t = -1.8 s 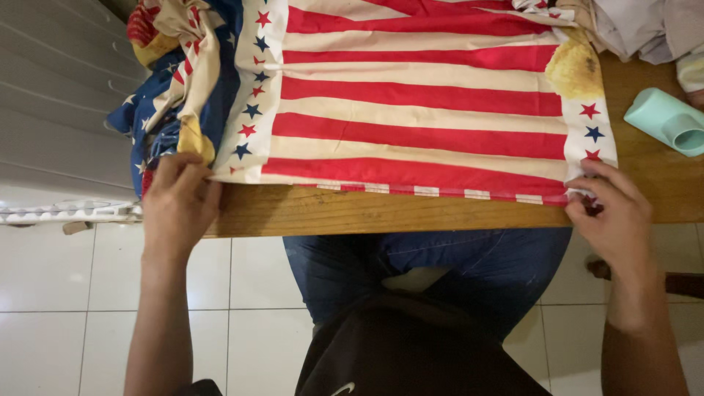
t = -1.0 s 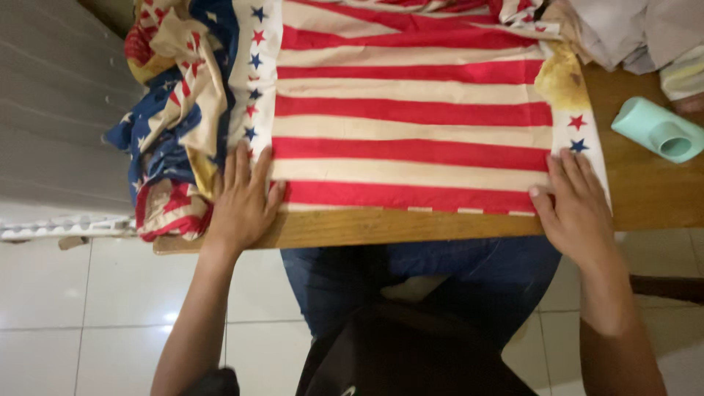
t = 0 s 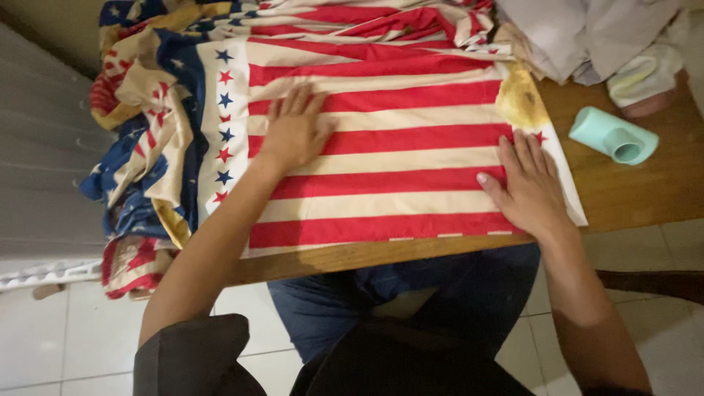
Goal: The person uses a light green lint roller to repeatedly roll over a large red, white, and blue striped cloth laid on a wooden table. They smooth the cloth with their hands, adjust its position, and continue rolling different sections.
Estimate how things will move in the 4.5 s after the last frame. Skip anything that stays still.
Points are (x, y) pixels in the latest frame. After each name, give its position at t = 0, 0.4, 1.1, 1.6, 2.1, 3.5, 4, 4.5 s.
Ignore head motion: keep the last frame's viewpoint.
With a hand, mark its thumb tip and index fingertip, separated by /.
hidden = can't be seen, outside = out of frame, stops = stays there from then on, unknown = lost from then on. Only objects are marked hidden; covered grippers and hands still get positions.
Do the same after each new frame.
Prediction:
light green lint roller: (613, 135) (613, 135) (487, 90) (465, 73) (403, 83) (291, 109) (281, 155) (277, 181)
left hand: (332, 124)/(320, 91) (363, 131)/(353, 95) (438, 154)/(434, 118) (349, 128)/(343, 90) (315, 127)/(302, 87) (240, 142)/(233, 115) (232, 142)/(230, 120) (223, 142)/(228, 121)
right hand: (484, 177)/(507, 136) (592, 171)/(633, 147) (497, 113)/(497, 90) (477, 102)/(471, 75) (415, 109)/(408, 82) (303, 132)/(289, 109) (297, 176)/(281, 151) (299, 199)/(279, 181)

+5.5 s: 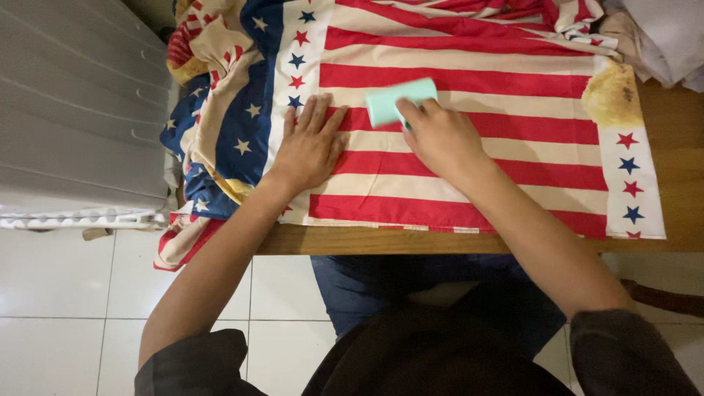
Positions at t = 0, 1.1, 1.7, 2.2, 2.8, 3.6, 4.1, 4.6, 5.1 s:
light green lint roller: (399, 101) (495, 103) (558, 120) (609, 151) (592, 131) (568, 199) (493, 174) (486, 133) (417, 146)
left hand: (344, 139)/(342, 106) (390, 121)/(390, 86) (387, 122)/(389, 86) (385, 121)/(386, 88) (381, 142)/(379, 106) (377, 145)/(376, 110) (369, 149)/(369, 117) (362, 153)/(358, 122) (351, 151)/(348, 121)
right hand: (410, 131)/(403, 104) (511, 139)/(507, 106) (560, 144)/(567, 113) (623, 182)/(622, 146) (613, 178)/(608, 143) (600, 240)/(586, 203) (529, 204)/(506, 173) (485, 176)/(486, 143) (452, 179)/(429, 157)

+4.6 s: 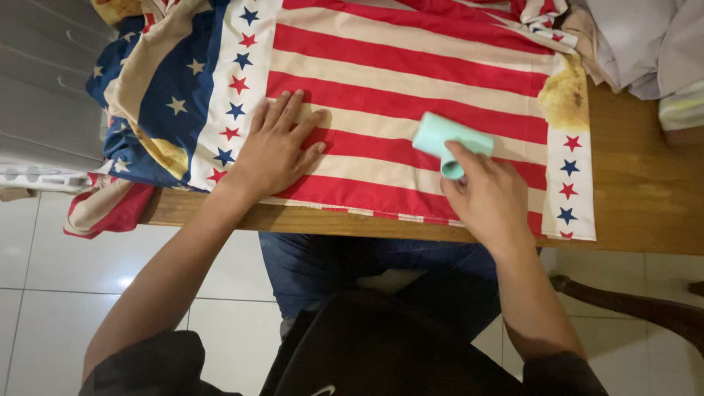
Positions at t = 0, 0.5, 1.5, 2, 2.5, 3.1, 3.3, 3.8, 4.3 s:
light green lint roller: (452, 141) (380, 147) (322, 164) (286, 183) (242, 171) (299, 176) (419, 184) (492, 189) (548, 205)
left hand: (322, 149)/(320, 114) (309, 146)/(308, 112) (256, 144)/(251, 113) (208, 134)/(211, 109) (196, 140)/(206, 114) (202, 135)/(214, 115) (205, 140)/(217, 121) (331, 181)/(336, 154) (392, 193)/(398, 159)
right hand: (447, 185)/(451, 150) (413, 186)/(392, 160) (343, 197)/(323, 171) (322, 197)/(285, 183) (290, 187)/(252, 175) (350, 194)/(318, 182) (453, 208)/(421, 184) (525, 230)/(507, 196) (572, 251)/(566, 211)

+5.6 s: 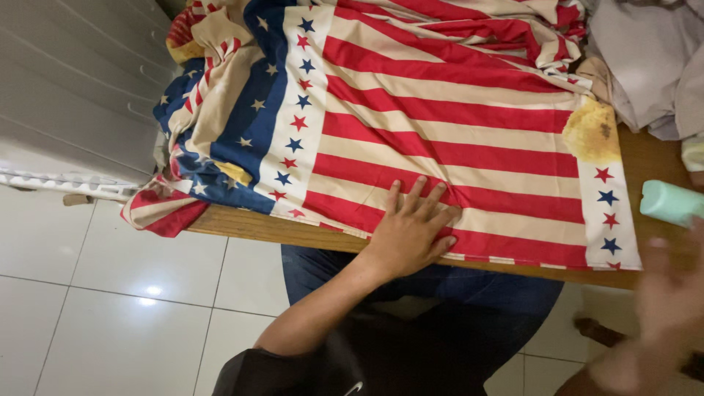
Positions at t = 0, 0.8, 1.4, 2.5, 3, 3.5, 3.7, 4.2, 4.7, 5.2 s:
red, white and blue stars-and-stripes cloth: (391, 123) (396, 92) (367, 66) (379, 95) (351, 103) (347, 103) (350, 103) (354, 108) (349, 113) (356, 119)
left hand: (452, 241)/(455, 207) (323, 141)/(311, 103) (340, 128)/(330, 85) (357, 197)/(356, 159) (226, 203)/(217, 180) (194, 187)/(194, 177) (185, 185)/(184, 177) (175, 157)/(146, 130) (151, 160)/(144, 146) (198, 179)/(195, 166)
right hand: (660, 251)/(680, 240) (343, 35)/outside outside (463, 21)/(457, 7) (274, 157)/(278, 144) (243, 144)/(250, 144) (258, 125)/(258, 130) (269, 183)/(264, 180) (255, 172)/(245, 157) (274, 179)/(261, 159)

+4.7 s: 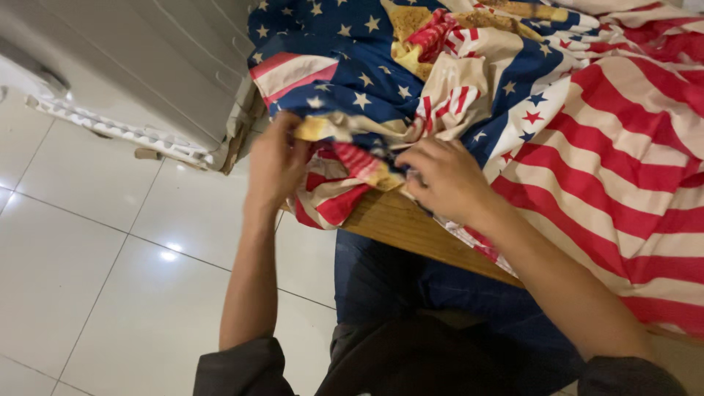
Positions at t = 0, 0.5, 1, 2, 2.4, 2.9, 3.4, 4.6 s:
red, white and blue stars-and-stripes cloth: (500, 132) (505, 139) (511, 140) (512, 148) (513, 146) (503, 146) (506, 149) (523, 138)
left hand: (301, 136)/(298, 119) (334, 166)/(335, 151) (301, 160)/(304, 143) (335, 211)/(335, 195) (332, 218)/(315, 195) (313, 199)/(309, 183) (317, 212)/(320, 191) (291, 106)/(293, 89)
right hand: (408, 176)/(401, 157) (428, 189)/(420, 164) (516, 260)/(527, 223) outside (552, 174)/(584, 140) (563, 200)/(587, 163) (559, 221)/(583, 178) (502, 242)/(499, 210)

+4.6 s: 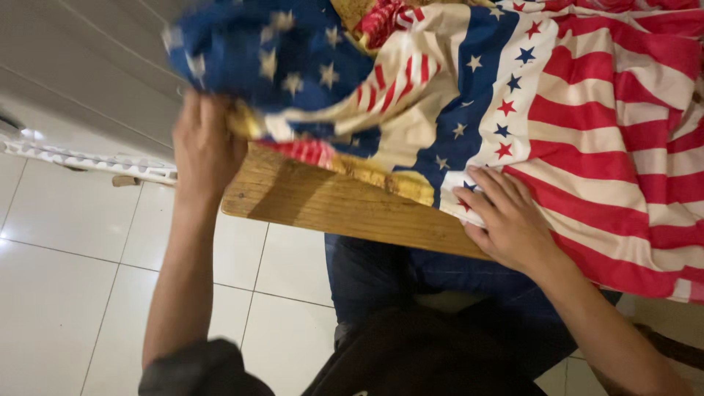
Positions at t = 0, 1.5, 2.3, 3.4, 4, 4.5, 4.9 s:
red, white and blue stars-and-stripes cloth: (468, 116) (464, 131) (458, 132) (479, 118) (477, 114) (474, 111) (461, 114)
left hand: (233, 120)/(228, 103) (273, 178)/(273, 161) (246, 218)/(237, 185) (290, 38)/(286, 26) outside (314, 116)/(304, 76) (274, 165)/(256, 136)
right hand: (469, 221)/(460, 190) (489, 246)/(495, 222) (524, 254)/(517, 242) (433, 245)/(423, 207) (442, 260)/(429, 214) (516, 135)/(514, 102) (547, 57)/(555, 29)

